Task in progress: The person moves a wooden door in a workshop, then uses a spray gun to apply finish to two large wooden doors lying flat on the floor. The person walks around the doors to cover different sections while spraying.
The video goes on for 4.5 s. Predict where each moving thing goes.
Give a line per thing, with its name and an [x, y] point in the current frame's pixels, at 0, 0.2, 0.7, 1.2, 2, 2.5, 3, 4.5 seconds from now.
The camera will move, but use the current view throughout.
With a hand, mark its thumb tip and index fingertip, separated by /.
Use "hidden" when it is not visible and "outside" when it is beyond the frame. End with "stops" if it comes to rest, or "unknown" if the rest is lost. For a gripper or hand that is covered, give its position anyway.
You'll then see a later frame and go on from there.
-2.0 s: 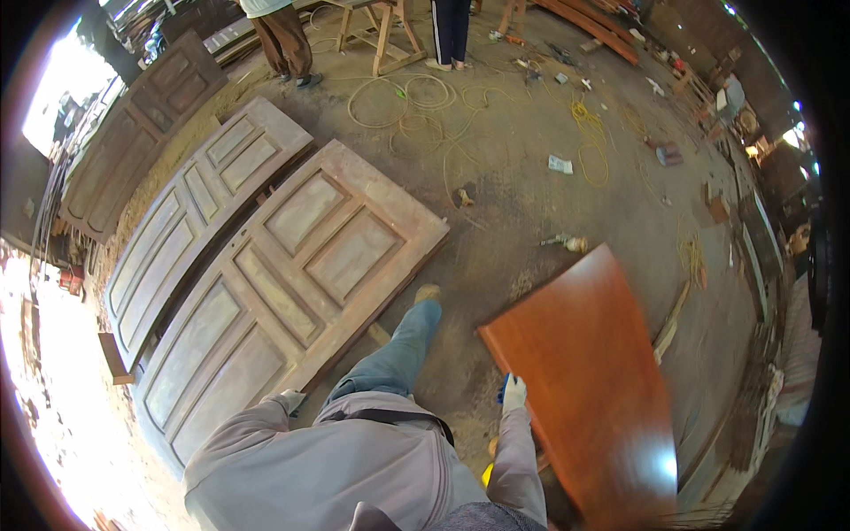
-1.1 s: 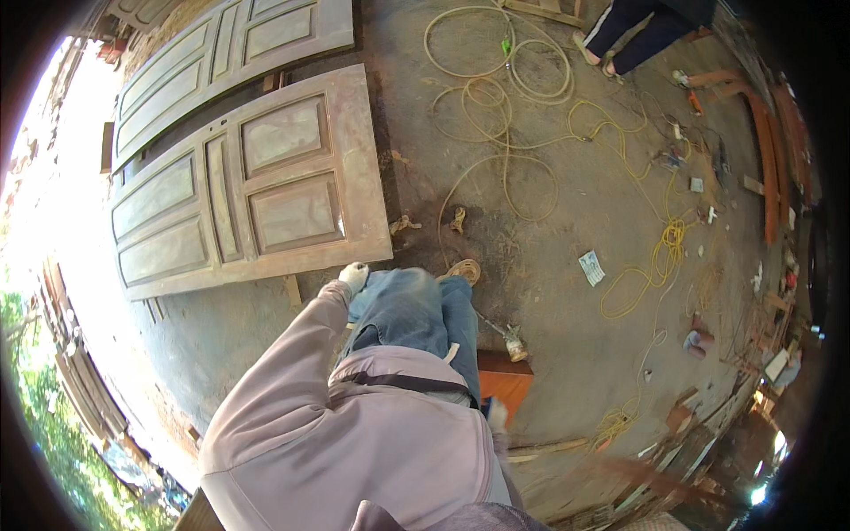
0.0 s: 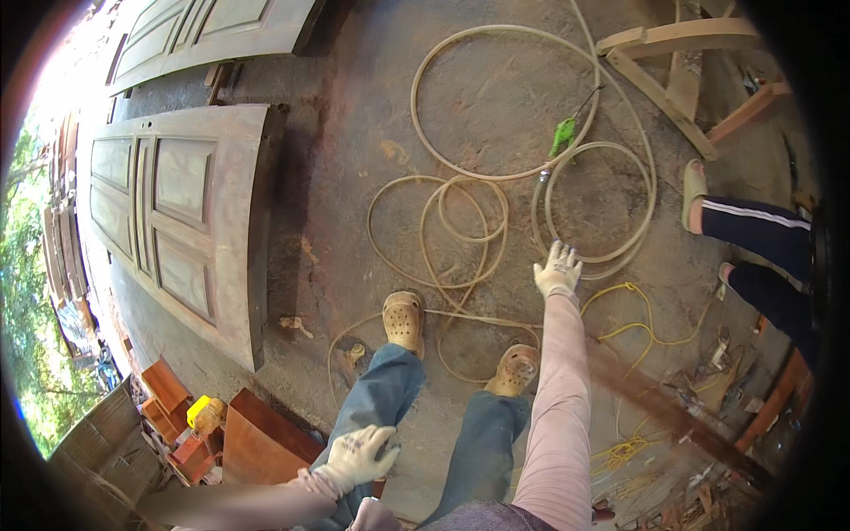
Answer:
green spray gun: [563, 133] [578, 139] [430, 473] [258, 497] [150, 232] [166, 216] [135, 266] [116, 224]
beige air hose: [558, 173] [565, 188] [468, 384] [352, 507] [170, 174] [181, 102] [120, 158] [77, 259]
left hand: [395, 448]/[393, 433] [414, 452]/[407, 437] [452, 415]/[484, 426] outside/[404, 510] outside/[325, 530] [273, 512]/[279, 504] outside/[363, 527] [223, 487]/[228, 485]
right hand: [539, 268]/[561, 245] [540, 276]/[549, 266] outside [275, 517]/[277, 477] [135, 260]/[145, 231] [157, 226]/[165, 201] [118, 269]/[125, 249] [99, 255]/[101, 244]

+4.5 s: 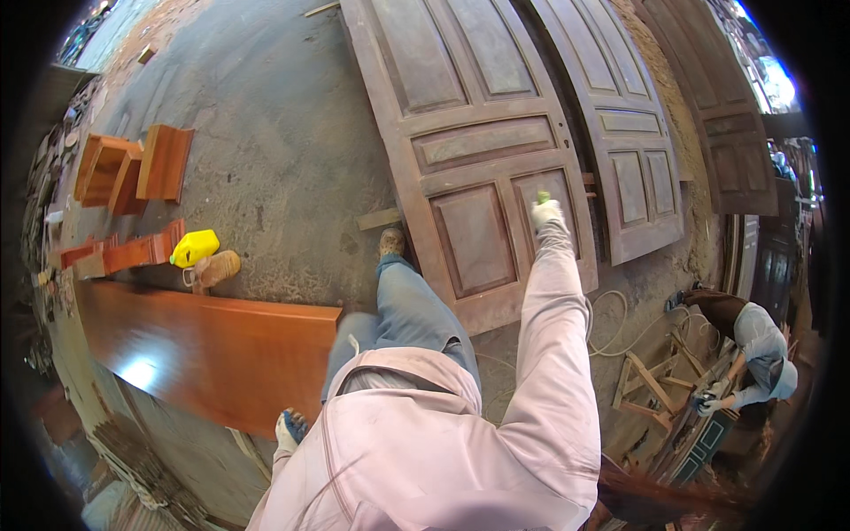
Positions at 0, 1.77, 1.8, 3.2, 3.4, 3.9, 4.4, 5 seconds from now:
green spray gun: [543, 198] [446, 11] [425, 8] outside outside outside outside [386, 33]
beige air hose: [614, 319] [511, 58] [505, 49] outside outside outside outside [435, 30]
left hand: [285, 409]/[291, 409] [208, 72]/[209, 76] [207, 67]/[209, 72] [243, 4]/[243, 7] [246, 0]/[247, 3] [246, 3]/[246, 7] [249, 0]/[249, 4] outside
right hand: [537, 202]/[549, 208] [432, 11]/[445, 19] [417, 9]/[429, 16] outside outside outside outside [375, 27]/[385, 36]

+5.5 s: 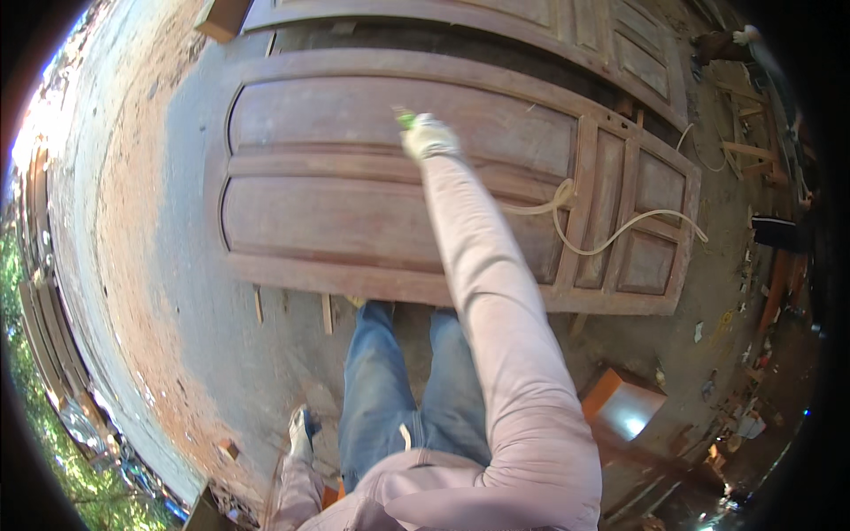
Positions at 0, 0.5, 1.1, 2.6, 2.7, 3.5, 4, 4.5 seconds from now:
green spray gun: [406, 121] [578, 253] [569, 137] [622, 340] [633, 332] [666, 178] [696, 284] [722, 258]
beige air hose: [578, 246] [677, 205] [657, 214] [681, 343] [680, 335] [714, 228] [711, 265] [748, 274]
left hand: [304, 411]/[306, 409] [340, 427]/[336, 423] [329, 408]/[328, 405] [403, 419]/[402, 413] [402, 411]/[402, 407] [460, 410]/[457, 409] [516, 431]/[512, 429] [605, 398]/[599, 397]
right hand: [405, 137]/[422, 131] [576, 246]/[584, 242] [557, 144]/[570, 145] [623, 342]/[630, 342] [624, 337]/[629, 338] [670, 183]/[668, 185] [693, 287]/[696, 288] [721, 269]/[722, 267]

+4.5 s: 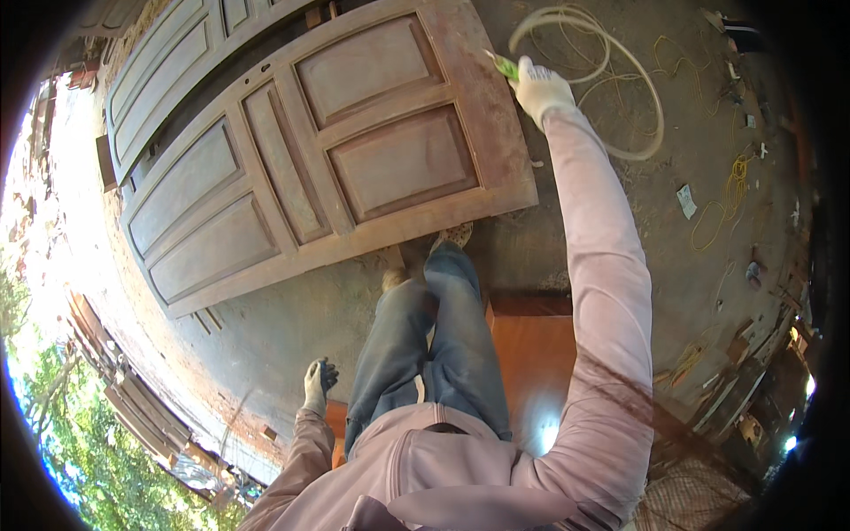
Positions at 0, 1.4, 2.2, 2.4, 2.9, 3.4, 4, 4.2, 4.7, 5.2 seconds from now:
green spray gun: [507, 69] [730, 174] outside outside outside outside outside outside outside outside
beige air hose: [624, 60] [702, 55] hidden hidden hidden outside outside outside outside outside
left hand: [322, 361]/[326, 359] [528, 264]/[528, 262] [478, 120]/[480, 121] [486, 94]/[489, 99] outside outside outside outside [400, 39]/[414, 47] [358, 28]/[366, 27]
right hand: [518, 91]/[528, 83] [734, 185]/[736, 170] outside outside outside outside outside outside outside outside

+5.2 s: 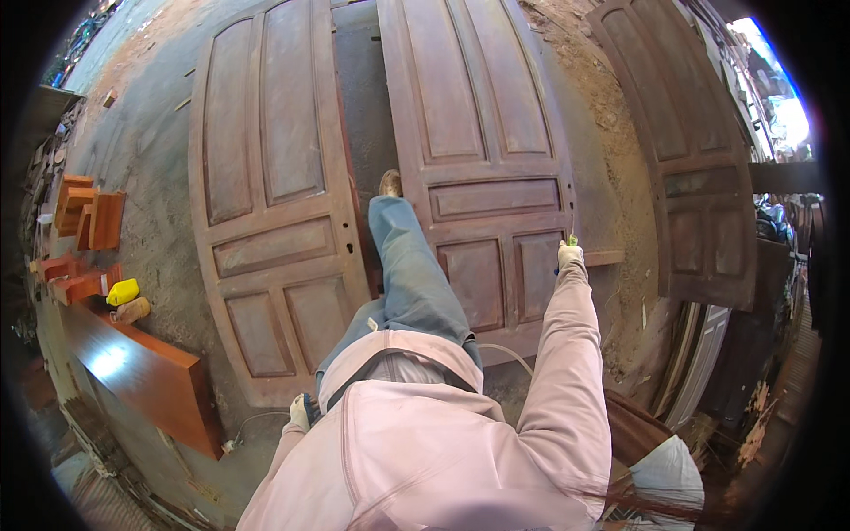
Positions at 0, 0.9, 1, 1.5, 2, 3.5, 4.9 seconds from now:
green spray gun: [571, 240] [540, 157] [543, 156] [479, 176] [476, 92] outside [469, 1]
beige air hose: [505, 350] [478, 240] [486, 235] [480, 227] [459, 177] hidden [494, 13]
left hand: [302, 391]/[305, 392] [261, 250]/[263, 254] [259, 241]/[260, 244] [246, 181]/[248, 186] [253, 149]/[255, 153] [290, 34]/[291, 38] [296, 6]/[294, 8]
right hand: [555, 238]/[562, 252] [531, 157]/[545, 170] [532, 154]/[545, 167] [474, 176]/[487, 183] [477, 87]/[487, 101] outside outside/[466, 7]

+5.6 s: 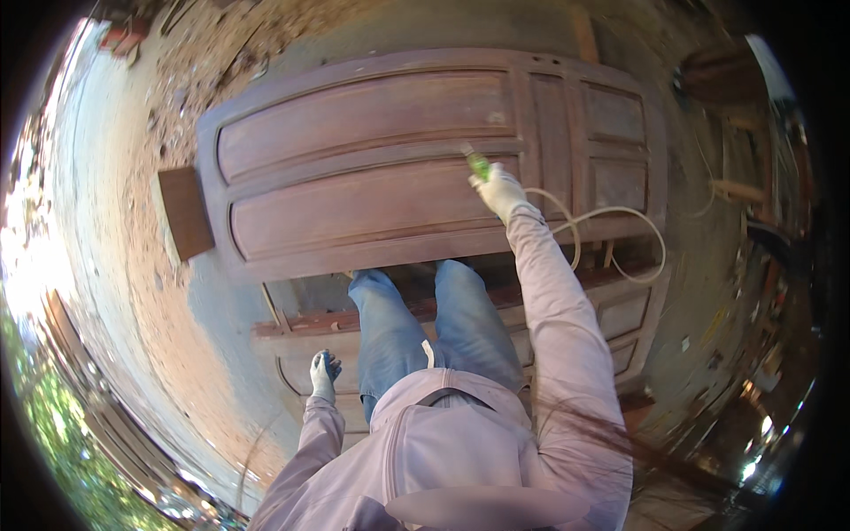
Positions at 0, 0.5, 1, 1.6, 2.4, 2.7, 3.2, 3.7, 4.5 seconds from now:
green spray gun: [478, 165] [565, 271] [565, 279] [613, 228] [535, 390] [594, 404] [671, 452] [673, 355] [722, 245]
beige air hose: [611, 210] [636, 262] [640, 273] [675, 250] [625, 322] [664, 325] [721, 371] [736, 307] [728, 232]
left hand: [326, 350]/[327, 349] [334, 298]/[333, 294] [376, 243]/[374, 242] [533, 283]/[524, 281] [598, 233]/[592, 232] [650, 310]/[641, 306] [757, 349]/[747, 371] [795, 346]/[793, 350] [734, 221]/[734, 222]
right hand: [478, 184]/[497, 176] [576, 293]/[590, 290] [595, 296]/[605, 294] [664, 254]/[662, 260] [566, 391]/[561, 392] [623, 408]/[618, 404] [686, 462]/[690, 451] [711, 397]/[717, 383] [703, 359]/[699, 351]

